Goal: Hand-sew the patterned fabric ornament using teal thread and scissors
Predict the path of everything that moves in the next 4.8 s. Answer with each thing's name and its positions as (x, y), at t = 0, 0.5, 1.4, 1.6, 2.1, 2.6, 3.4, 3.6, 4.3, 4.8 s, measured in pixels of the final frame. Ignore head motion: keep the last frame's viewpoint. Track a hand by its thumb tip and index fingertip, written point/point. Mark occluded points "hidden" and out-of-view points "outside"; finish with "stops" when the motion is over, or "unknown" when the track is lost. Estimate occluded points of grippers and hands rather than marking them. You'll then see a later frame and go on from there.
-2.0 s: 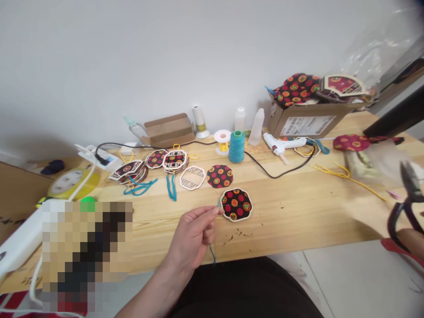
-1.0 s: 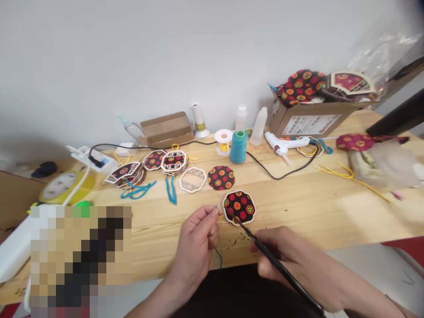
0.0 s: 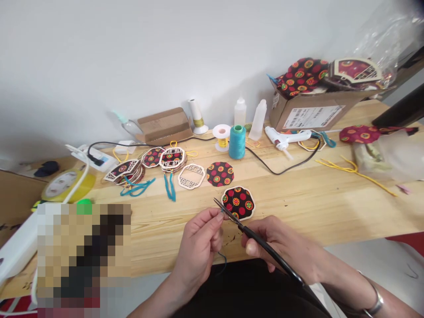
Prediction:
black-handled scissors: (249, 233) (249, 233) (331, 202) stops
length of teal thread: (222, 255) (222, 256) (213, 244) (214, 246) (220, 253) (221, 258) (218, 260) (214, 258) (213, 255) (216, 240)
left hand: (223, 214)/(226, 218) (223, 215)/(226, 220) (189, 198)/(216, 202) (190, 199)/(219, 197) (197, 205)/(220, 196) (216, 212)/(227, 204) (225, 220)/(228, 229) (220, 217)/(222, 222) (218, 215)/(219, 219) (219, 202)/(219, 203)
right hand: (240, 245)/(253, 257) (241, 246)/(254, 256) (335, 213)/(345, 217) (309, 203)/(312, 202) (214, 233)/(214, 222) (226, 214)/(230, 222) (235, 198)/(238, 207) (239, 197)/(238, 203) (230, 209)/(234, 213) (234, 196)/(233, 204)

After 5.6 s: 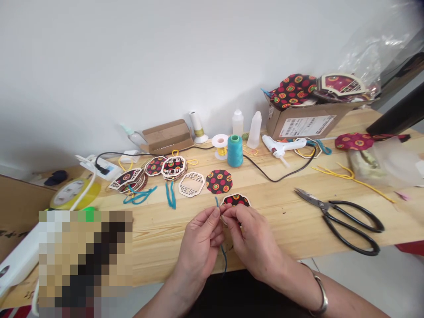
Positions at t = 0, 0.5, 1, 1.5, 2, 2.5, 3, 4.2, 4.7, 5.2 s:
length of teal thread: (223, 249) (223, 250) (222, 249) (225, 256) (252, 208) (239, 202) (233, 232) (222, 213) (234, 265) (236, 270)
left hand: (222, 209)/(227, 208) (222, 209)/(227, 208) (225, 212)/(226, 213) (232, 219)/(236, 221) (233, 222)/(242, 221) (198, 200)/(196, 182) (236, 228)/(250, 240) (228, 217)/(231, 220) (235, 222)/(235, 237) (235, 226)/(244, 236)
right hand: (229, 218)/(223, 223) (228, 217)/(223, 221) (229, 209)/(224, 204) (229, 214)/(233, 221) (272, 185)/(276, 195) (249, 184)/(253, 193) (237, 229)/(232, 238) (223, 304)/(219, 314) (237, 224)/(226, 204) (231, 220)/(239, 229)

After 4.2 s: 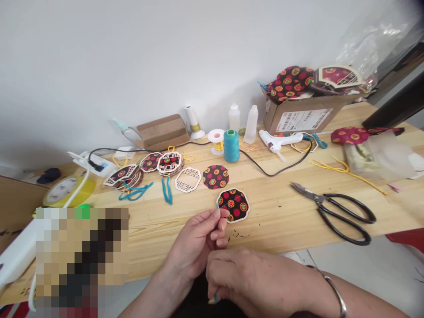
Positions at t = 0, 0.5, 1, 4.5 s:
length of teal thread: (218, 208) (228, 258) (231, 262) (191, 234)
left hand: (224, 211)/(227, 214) (230, 216)/(230, 231) (230, 220)/(239, 229) (193, 215)/(200, 212)
right hand: (218, 295)/(214, 304) (232, 217)/(222, 199) (226, 214)/(234, 223) (262, 55)/(244, 93)

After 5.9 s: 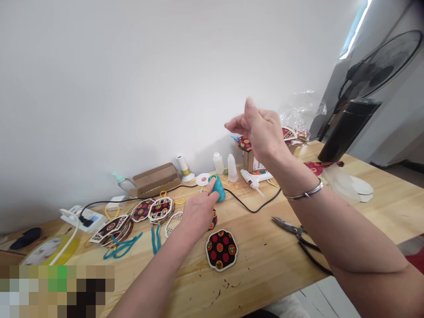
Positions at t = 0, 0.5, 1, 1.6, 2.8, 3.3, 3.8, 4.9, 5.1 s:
black-handled scissors: (303, 236) (303, 236) (303, 236) (303, 236) (245, 286) (232, 282) (229, 280) (283, 262) (308, 241)
length of teal thread: hidden hidden hidden (193, 283) (195, 284) hidden hidden (200, 276) (200, 274)
left hand: (204, 206)/(217, 202) (210, 210)/(220, 209) (211, 206)/(220, 206) (196, 253)/(204, 261) (192, 263)/(199, 268) (202, 267)/(211, 273) (203, 268)/(212, 274) (194, 254)/(200, 260) (187, 249)/(204, 254)
right hand: (247, 91)/(230, 126) (210, 82)/(205, 129) (194, 61)/(203, 96) (272, 210)/(251, 203) outside/(249, 313) (229, 301)/(248, 305) (225, 304)/(247, 307) (287, 280)/(298, 274) (308, 251)/(327, 258)

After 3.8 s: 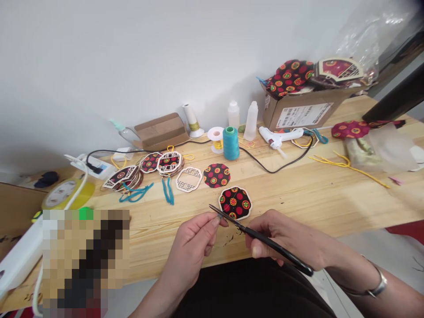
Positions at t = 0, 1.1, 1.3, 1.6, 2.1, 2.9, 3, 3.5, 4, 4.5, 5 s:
black-handled scissors: (250, 232) (301, 219) (330, 202) (337, 196) stops
length of teal thread: hidden (214, 225) (214, 223) (212, 217) (218, 220) (219, 229) (220, 229) (218, 218) (217, 209) (215, 228) (215, 227)
left hand: (218, 218)/(226, 223) (208, 205)/(213, 211) (200, 200)/(217, 206) (182, 200)/(218, 197) (188, 207)/(217, 193) (209, 208)/(226, 198) (217, 211)/(227, 201) (226, 218)/(233, 220) (218, 213)/(222, 222) (215, 211)/(218, 221) (214, 211)/(218, 217)
right hand: (246, 252)/(266, 255) (302, 233)/(314, 230) (327, 211)/(347, 219) (337, 199)/(355, 208) (214, 235)/(214, 214) (224, 213)/(230, 222) (225, 211)/(231, 220) (224, 211)/(230, 220) (243, 183)/(243, 190) (234, 212)/(234, 214) (235, 204)/(238, 211)

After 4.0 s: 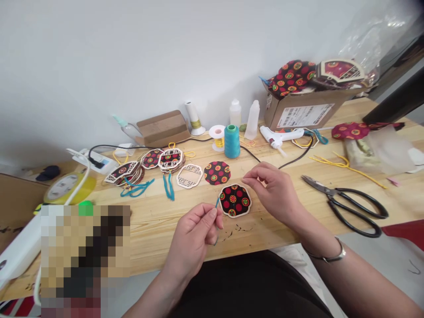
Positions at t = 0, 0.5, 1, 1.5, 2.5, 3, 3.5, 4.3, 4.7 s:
length of teal thread: (217, 204) (215, 222) (214, 222) (216, 205) (219, 211) (219, 212) (220, 198) (239, 202) (240, 190)
left hand: (218, 209)/(222, 217) (215, 206)/(218, 215) (215, 206)/(218, 212) (221, 195)/(224, 194) (222, 196)/(227, 194) (221, 196)/(226, 195) (223, 199)/(227, 200) (230, 210)/(241, 208) (209, 199)/(207, 181)
right hand: (243, 180)/(243, 186) (233, 208)/(233, 210) (235, 201)/(237, 207) (233, 197)/(231, 204) (229, 205)/(225, 210) (227, 205)/(223, 210) (233, 196)/(226, 190) (244, 190)/(244, 197) (254, 180)/(258, 188)

